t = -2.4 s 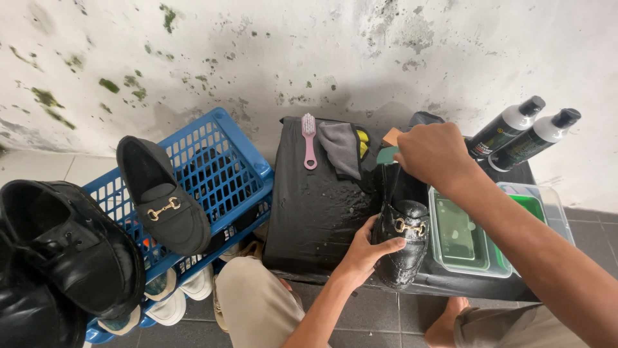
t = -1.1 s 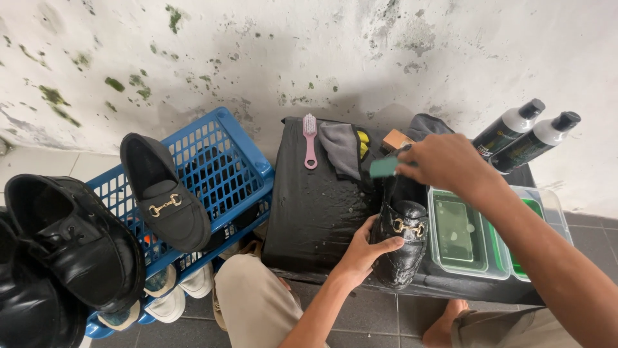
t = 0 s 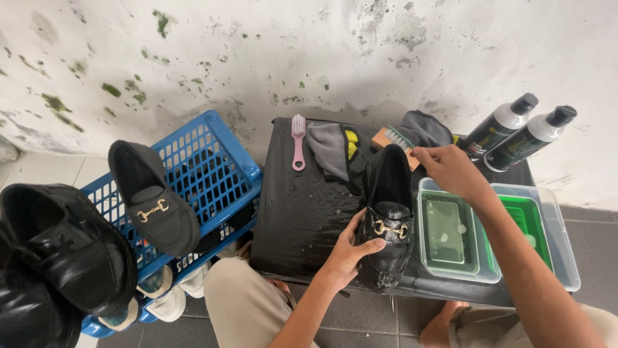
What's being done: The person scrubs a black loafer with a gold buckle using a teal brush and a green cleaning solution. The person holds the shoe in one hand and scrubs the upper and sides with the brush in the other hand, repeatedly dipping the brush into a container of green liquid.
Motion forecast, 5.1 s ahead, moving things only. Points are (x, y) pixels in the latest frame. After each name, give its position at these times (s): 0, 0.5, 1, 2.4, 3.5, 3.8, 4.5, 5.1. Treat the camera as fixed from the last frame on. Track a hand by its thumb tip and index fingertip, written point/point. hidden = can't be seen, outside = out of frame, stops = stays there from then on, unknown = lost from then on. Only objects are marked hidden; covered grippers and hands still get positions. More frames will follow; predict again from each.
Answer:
teal scrub brush: (409, 146) (415, 152) (420, 175) (412, 247) (415, 269) (410, 269) (416, 233) (423, 221)
left hand: (383, 241)/(371, 209) (383, 241)/(369, 203) (383, 246)/(368, 203) (366, 231)/(359, 206) (366, 227)/(371, 213) (367, 228)/(370, 214) (368, 229)/(371, 213) (372, 233)/(371, 214)
right hand: (414, 150)/(430, 182) (422, 161)/(410, 161) (431, 193)/(420, 181) (428, 263)/(409, 235) (433, 284)/(411, 264) (426, 282)/(404, 259) (432, 250)/(419, 224) (433, 243)/(431, 215)

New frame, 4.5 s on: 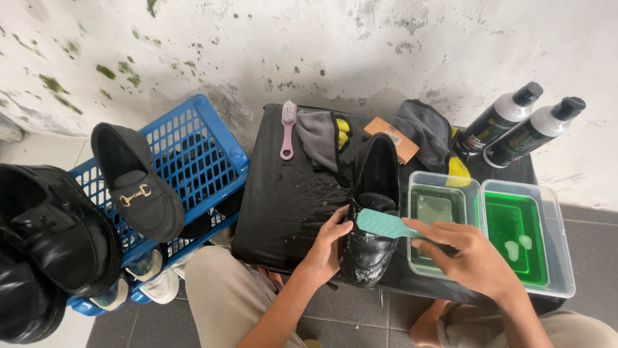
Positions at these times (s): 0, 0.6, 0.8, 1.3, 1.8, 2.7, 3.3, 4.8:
teal scrub brush: (401, 228) (409, 216) (409, 219) (404, 226) (404, 226) (426, 215) (407, 210) (399, 225)
right hand: (416, 247)/(403, 219) (418, 240)/(418, 211) (419, 241)/(419, 213) (415, 243)/(414, 217) (414, 246)/(413, 218) (435, 234)/(432, 207) (418, 238)/(416, 207) (408, 245)/(404, 218)

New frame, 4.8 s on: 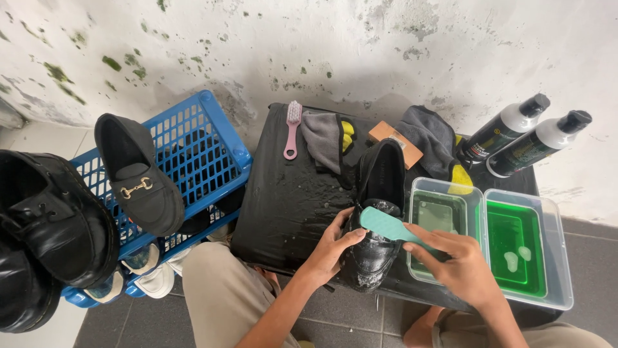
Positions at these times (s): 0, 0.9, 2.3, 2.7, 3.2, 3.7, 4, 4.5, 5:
teal scrub brush: (401, 231) (395, 261) (396, 260) (401, 239) (408, 224) (406, 228) (402, 238) (472, 221) (443, 218)
left hand: (364, 231)/(363, 209) (350, 216)/(361, 211) (355, 221)/(361, 211) (355, 220)/(362, 211) (354, 216)/(358, 201) (358, 233)/(360, 201) stops
right hand: (409, 252)/(406, 224) (403, 277)/(392, 256) (401, 276)/(393, 254) (409, 258)/(406, 231) (420, 249)/(412, 217) (419, 250)/(411, 221) (415, 255)/(404, 230) (481, 237)/(475, 221) (450, 235)/(450, 218)

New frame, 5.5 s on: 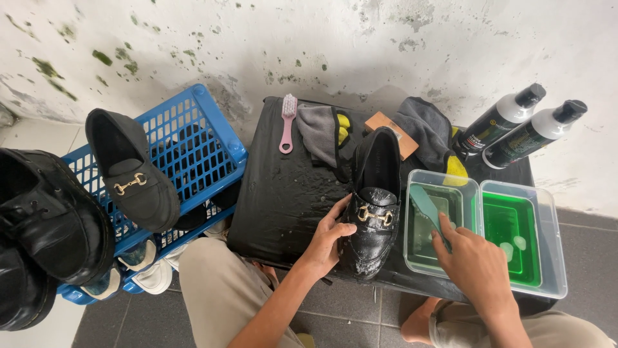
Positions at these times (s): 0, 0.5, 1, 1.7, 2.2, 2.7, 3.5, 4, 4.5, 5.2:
teal scrub brush: (432, 215) (430, 214) (449, 213) (460, 226) (471, 218) (476, 213) (473, 216) (397, 249) (398, 257) (394, 262)
left hand: (355, 227)/(357, 195) (354, 226)/(356, 195) (354, 226)/(355, 194) (356, 226)/(358, 194) (357, 228)/(359, 197) (356, 228)/(357, 197) (354, 224)/(357, 195) (342, 210)/(355, 195) (345, 212)/(356, 197) (349, 217)/(357, 198)
right hand: (437, 236)/(441, 217) (433, 238)/(438, 217) (459, 236)/(457, 221) (485, 236)/(469, 242) (495, 232)/(477, 235) (487, 222)/(489, 224) (481, 232)/(484, 216) (410, 265)/(402, 240) (409, 276)/(400, 248) (405, 280)/(395, 255)

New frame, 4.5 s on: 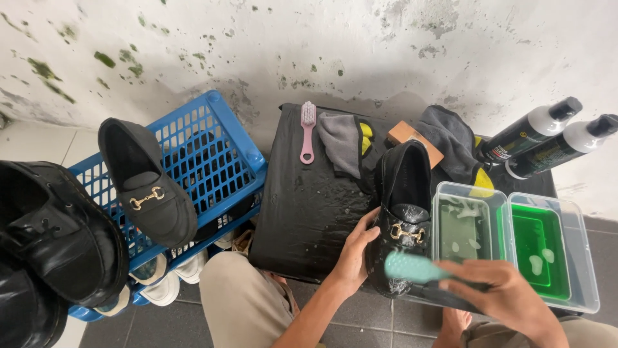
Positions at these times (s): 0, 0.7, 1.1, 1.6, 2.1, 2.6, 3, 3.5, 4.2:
teal scrub brush: (433, 272) (428, 277) (433, 250) (438, 271) (449, 264) (457, 269) (459, 274) (433, 267) (410, 292)
left hand: (378, 227)/(384, 209) (383, 232)/(384, 210) (382, 231)/(386, 211) (384, 230)/(385, 210) (384, 230)/(385, 210) (384, 229)/(385, 208) (384, 231)/(385, 210) (383, 229)/(385, 209) (361, 216)/(384, 207)
right hand: (446, 292)/(435, 263) (441, 296)/(429, 270) (445, 266)/(439, 241) (449, 285)/(439, 263) (458, 281)/(451, 256) (467, 285)/(456, 262) (471, 291)/(458, 277) (445, 289)/(440, 261) (424, 309)/(415, 284)

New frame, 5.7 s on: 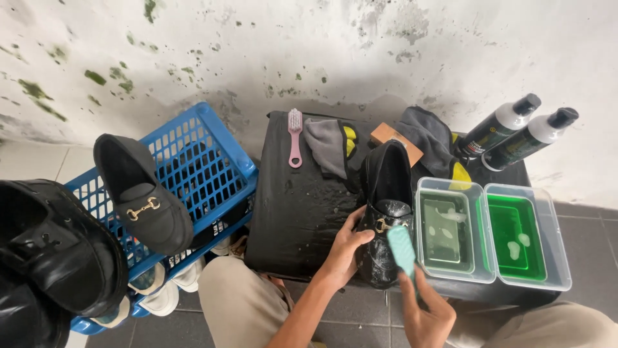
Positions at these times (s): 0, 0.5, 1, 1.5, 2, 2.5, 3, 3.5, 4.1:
teal scrub brush: (407, 263) (413, 255) (412, 254) (391, 250) (394, 238) (386, 249) (401, 262) (389, 294) (390, 289)
left hand: (374, 233)/(371, 207) (382, 247)/(371, 208) (386, 252)/(371, 208) (385, 251)/(369, 206) (386, 257)/(371, 209) (389, 263)/(369, 207) (357, 255)/(373, 207) (346, 220)/(372, 207) (338, 217)/(371, 206)
right hand: (401, 280)/(419, 265) (406, 273)/(418, 264) (402, 275)/(416, 267) (386, 273)/(402, 255) (393, 260)/(405, 242) (391, 269)/(399, 251) (409, 284)/(413, 263) (398, 316)/(395, 286) (400, 303)/(394, 281)

